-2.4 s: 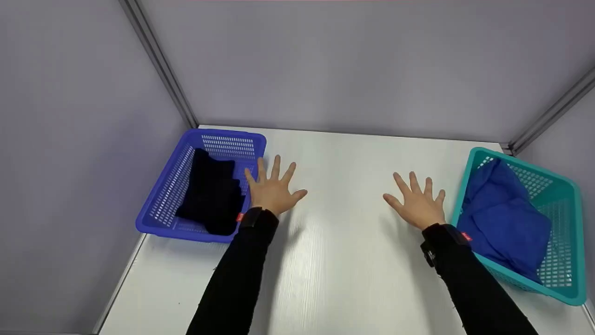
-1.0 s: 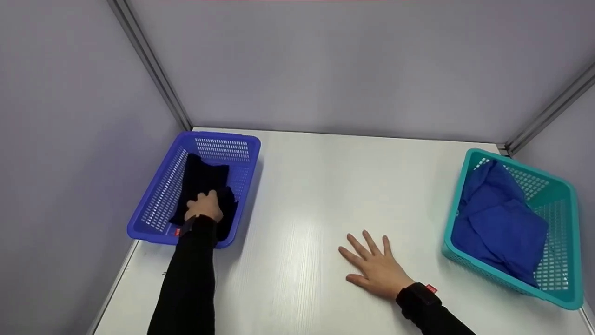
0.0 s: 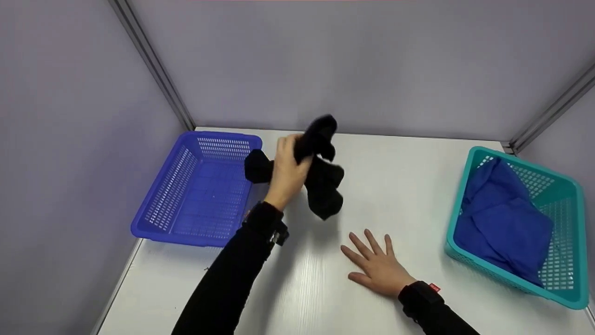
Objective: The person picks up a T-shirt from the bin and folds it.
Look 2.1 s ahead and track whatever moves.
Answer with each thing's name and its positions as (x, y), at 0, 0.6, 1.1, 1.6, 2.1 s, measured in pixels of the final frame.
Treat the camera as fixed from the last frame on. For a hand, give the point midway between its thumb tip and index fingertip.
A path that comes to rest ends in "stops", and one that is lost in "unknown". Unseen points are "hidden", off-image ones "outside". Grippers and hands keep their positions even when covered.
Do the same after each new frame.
black T-shirt: hidden (290, 207) (320, 231) (335, 224) (343, 211)

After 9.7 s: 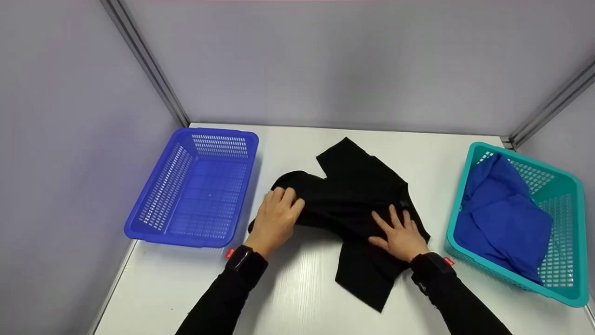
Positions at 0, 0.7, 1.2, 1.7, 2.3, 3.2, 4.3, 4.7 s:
black T-shirt: (351, 209) (344, 204) (335, 210) (343, 208) (349, 189) (355, 192) (350, 205) (351, 201)
left hand: (290, 210) (272, 238) (270, 236) (274, 233) (279, 212) (266, 217) (257, 237) (258, 209)
right hand: (373, 225) (374, 220) (381, 212) (387, 212) (367, 231) (397, 267) (446, 233) (440, 202)

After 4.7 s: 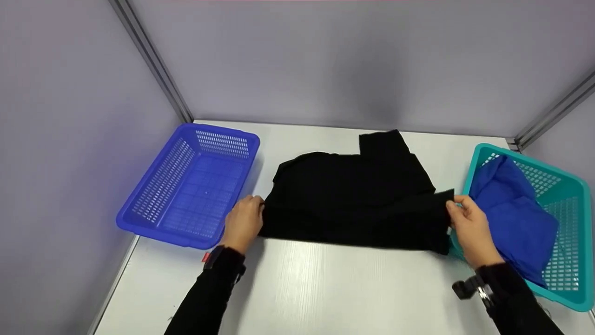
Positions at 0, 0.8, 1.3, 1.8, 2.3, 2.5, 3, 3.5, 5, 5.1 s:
black T-shirt: (355, 200) (353, 198) (355, 204) (351, 206) (349, 214) (349, 215) (346, 229) (349, 245) stops
left hand: (261, 207) (267, 212) (268, 198) (262, 200) (265, 209) (275, 205) (273, 203) (263, 208) (272, 193) (268, 188)
right hand: (444, 203) (382, 229) (385, 232) (388, 232) (400, 218) (405, 207) (403, 207) (402, 215) (420, 186) (422, 179)

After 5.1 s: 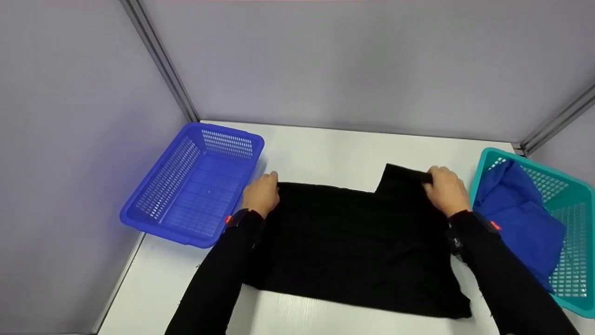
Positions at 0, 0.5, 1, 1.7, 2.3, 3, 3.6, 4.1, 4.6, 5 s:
black T-shirt: (357, 244) (356, 221) (352, 239) (354, 240) (350, 228) (351, 220) (362, 207) (359, 208) (364, 200) (363, 195)
left hand: (273, 187) (262, 172) (260, 194) (275, 215) (299, 244) (345, 274) (380, 267) (362, 268) (359, 250) (338, 234)
right hand: (428, 181) (440, 157) (441, 229) (429, 258) (399, 237) (372, 206) (359, 214) (365, 206) (371, 193) (367, 231)

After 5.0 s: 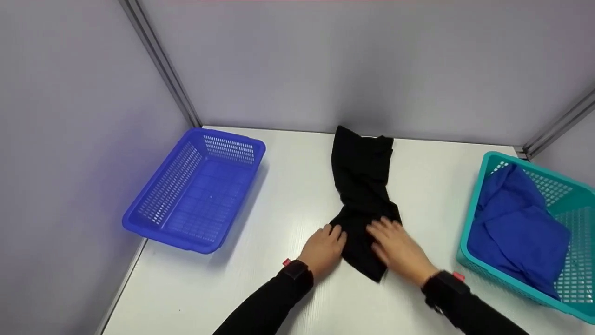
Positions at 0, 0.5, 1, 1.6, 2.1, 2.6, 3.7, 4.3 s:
black T-shirt: (364, 200) (361, 203) (364, 200) (364, 214) (365, 211) (363, 212) (360, 198) (354, 248)
left hand: (340, 239) (337, 266) (344, 255) (345, 240) (339, 201) (336, 244) (326, 220) (318, 219)
right hand: (368, 236) (381, 270) (405, 258) (404, 254) (392, 207) (381, 241) (400, 228) (389, 223)

